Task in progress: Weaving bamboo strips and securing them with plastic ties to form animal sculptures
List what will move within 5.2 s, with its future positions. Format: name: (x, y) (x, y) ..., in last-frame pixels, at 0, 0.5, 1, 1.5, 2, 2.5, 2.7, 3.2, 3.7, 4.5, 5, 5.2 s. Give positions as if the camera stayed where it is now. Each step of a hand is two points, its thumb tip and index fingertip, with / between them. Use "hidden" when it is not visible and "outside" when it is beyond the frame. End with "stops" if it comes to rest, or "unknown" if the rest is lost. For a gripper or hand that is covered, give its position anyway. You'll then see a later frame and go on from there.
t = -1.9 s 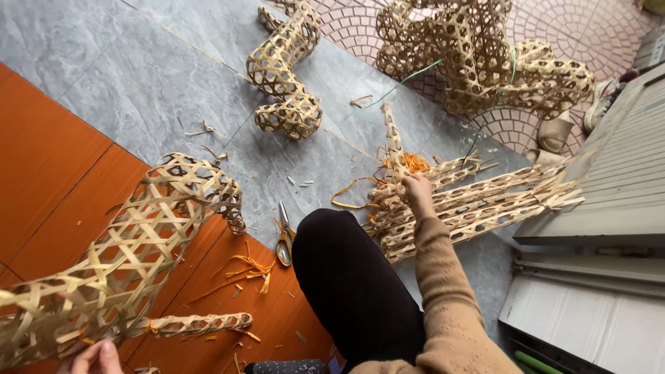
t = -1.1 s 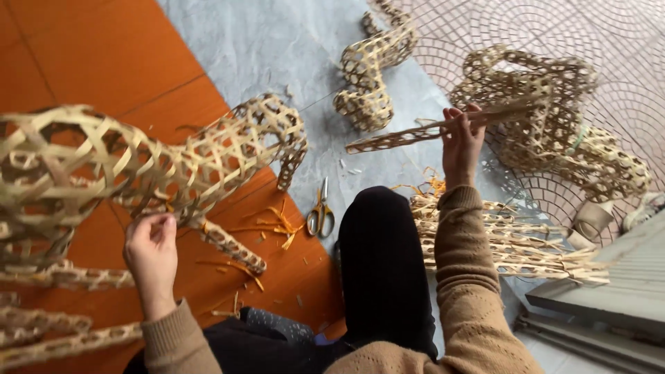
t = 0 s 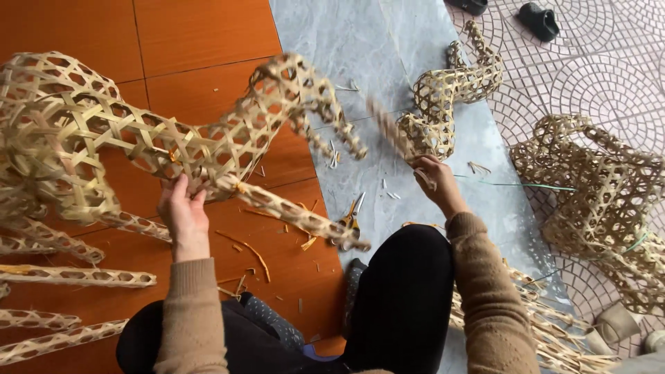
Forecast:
woven bamboo horse figure: (192, 151) (287, 155) (289, 148) stops
woven bamboo leg tube: (400, 140) (316, 116) (280, 196) (198, 190) (207, 200) (287, 172) (289, 184) (274, 224) (281, 184) (279, 244) (296, 215) (272, 206)
left hand: (184, 171)/(180, 173) (290, 179)/(287, 169) (306, 193)/(297, 156) (138, 160)/(133, 143) (134, 162)/(139, 133) (282, 171)/(283, 150) (281, 176)/(292, 161) (283, 183)/(296, 175) (277, 177)/(282, 163) (311, 217)/(317, 216) (310, 221)/(312, 225) (293, 194)/(291, 198)
right hand: (411, 174)/(408, 169) (396, 138)/(400, 126) (309, 170)/(311, 158) (268, 258)/(264, 215) (271, 267)/(261, 224) (288, 180)/(296, 166) (299, 172)/(299, 169) (305, 172)/(306, 168) (289, 192)/(282, 186) (308, 198)/(308, 194) (314, 186)/(313, 190) (314, 187)/(309, 186)

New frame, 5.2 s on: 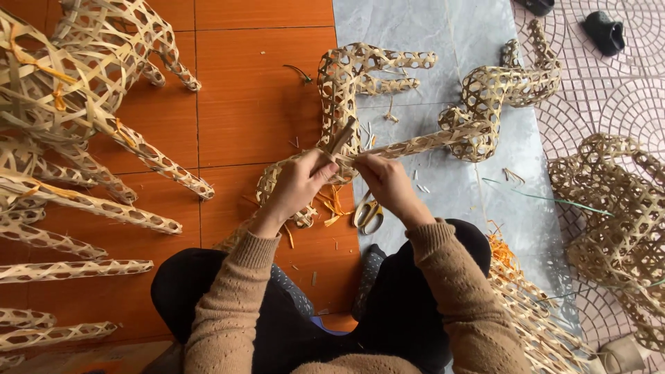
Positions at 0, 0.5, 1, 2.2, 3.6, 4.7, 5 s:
woven bamboo leg tube: (312, 177) (284, 202) (268, 203) (281, 203) (271, 203) (319, 201) (327, 198)
left hand: (337, 168)/(332, 172) (338, 168)/(343, 138) (349, 180)/(351, 170) (341, 170)/(338, 155) (329, 165)/(324, 165) (336, 155)/(347, 153) (324, 148)/(339, 148)
right hand: (355, 166)/(351, 164) (348, 190)/(343, 194) (355, 174)/(354, 180) (342, 178)/(342, 182) (360, 193)/(355, 193) (338, 168)/(332, 169) (328, 163)/(320, 159)

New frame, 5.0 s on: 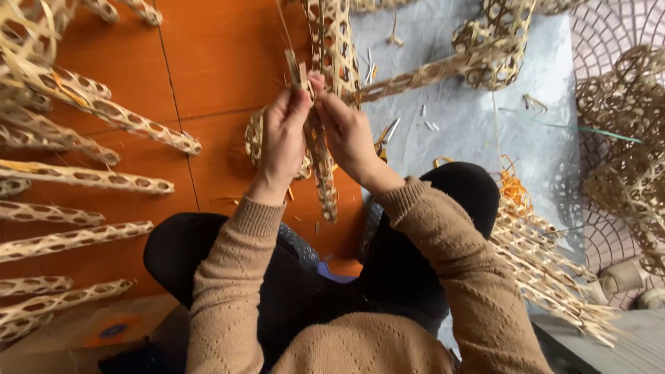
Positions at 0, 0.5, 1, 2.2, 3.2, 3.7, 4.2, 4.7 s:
woven bamboo leg tube: (318, 151) (318, 160) (217, 143) (236, 158) (255, 164) (257, 170) (258, 157) (181, 179)
orange plastic tie: hidden hidden hidden (332, 260) (283, 73) (314, 131) (264, 109) (312, 148)
left hand: (307, 88)/(327, 86) (296, 86)/(317, 82) (196, 73)/(211, 79) (239, 106)/(260, 102) (294, 138)/(289, 74) (301, 141)/(290, 70) (296, 119)/(304, 98) (310, 169)/(311, 182)
right hand: (316, 106)/(306, 101) (307, 100)/(295, 78) (287, 188)/(287, 196) (337, 238)/(347, 242) (317, 100)/(308, 102) (330, 75)/(325, 76) (290, 114)/(293, 118) (327, 146)/(326, 149)

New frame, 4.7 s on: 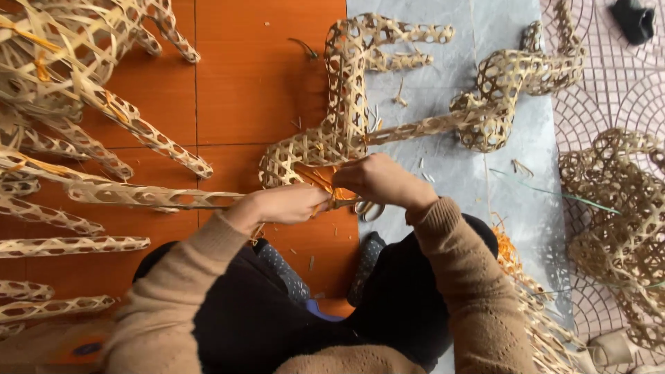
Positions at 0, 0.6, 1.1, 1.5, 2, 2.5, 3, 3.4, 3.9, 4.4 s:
woven bamboo leg tube: (203, 198) (240, 216) (300, 308) (300, 313) (304, 306) (298, 301) (297, 295) (302, 290) (301, 283) (290, 276)
orange plastic tie: (324, 185) (317, 161) (323, 232) (319, 232) (323, 228) (306, 224) (305, 217) (319, 214) (322, 207) (328, 191)
left hand: (319, 204)/(318, 216) (326, 167)/(318, 183) (332, 234)/(346, 250) (318, 231)/(310, 248) (332, 234)/(329, 231) (321, 227)/(313, 228) (311, 208)/(311, 210) (305, 221)/(304, 230) (315, 208)/(315, 218) (318, 198)/(321, 206)
right hand: (339, 184)/(338, 187) (331, 182)/(323, 178) (333, 232)/(335, 239) (328, 237)/(321, 239) (324, 219)/(311, 211) (320, 229)/(319, 232) (319, 211)/(315, 210) (327, 206)/(326, 211) (327, 207)/(336, 216) (338, 191)/(344, 198)

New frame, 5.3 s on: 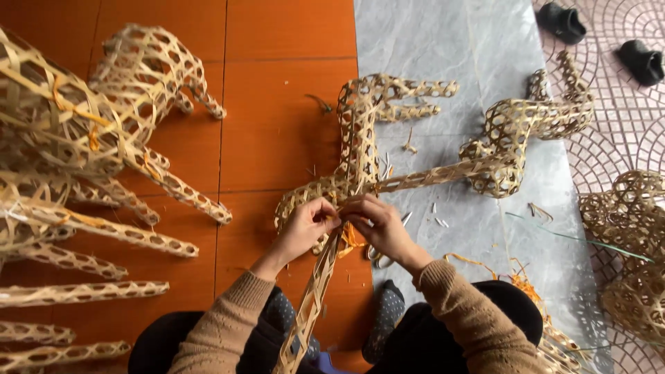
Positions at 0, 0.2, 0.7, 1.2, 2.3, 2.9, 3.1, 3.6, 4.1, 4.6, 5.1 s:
woven bamboo horse figure: (356, 156) (356, 156) (356, 156) (356, 156) (357, 161) (371, 145) (429, 83) (449, 127) (393, 146) (377, 157) (400, 139)
woven bamboo leg tube: (315, 291) (319, 287) (306, 291) (290, 305) (285, 292) (278, 285) (242, 283) (225, 242) (253, 248) (321, 204) (274, 200)
left hand: (343, 220)/(338, 218) (348, 224)/(344, 222) (332, 224)/(323, 220) (328, 221)/(330, 221) (306, 204)/(309, 193) (293, 199)/(304, 187) (256, 173)/(277, 165) (341, 201)/(361, 173) (334, 205)/(336, 200) (334, 201)/(327, 206) (332, 181)/(312, 161)
right hand: (344, 215)/(341, 212) (344, 216)/(341, 214) (336, 230)/(340, 228) (333, 223)/(330, 218) (372, 185)/(372, 183) (362, 182)/(368, 155) (430, 135)/(454, 109) (459, 166)/(444, 154) (393, 191)/(402, 152) (383, 181)/(393, 149) (414, 178)/(418, 172)

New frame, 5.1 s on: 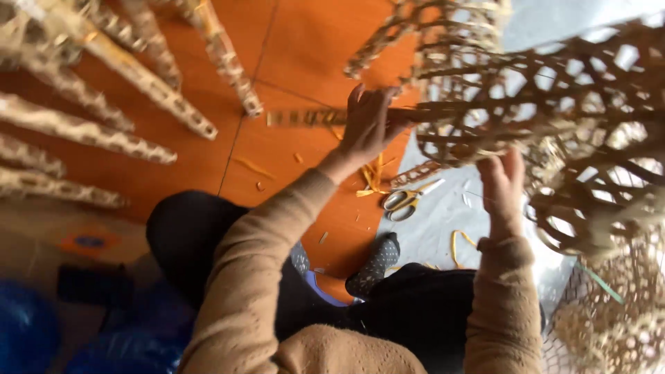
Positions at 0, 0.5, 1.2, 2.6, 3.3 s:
woven bamboo horse figure: (488, 104) (484, 98) (486, 99) (474, 103) (438, 126)
woven bamboo leg tube: (338, 117) (350, 126) (351, 116) (401, 116) (383, 137)
left hand: (409, 123)/(399, 90) (401, 128)/(402, 109) (399, 120)/(406, 113) (423, 149)/(416, 144) (404, 103)/(406, 114)
right hand: (487, 153)/(494, 148) (480, 143)/(490, 119) (486, 143)/(489, 123) (496, 145)/(500, 118) (418, 181)/(436, 157)

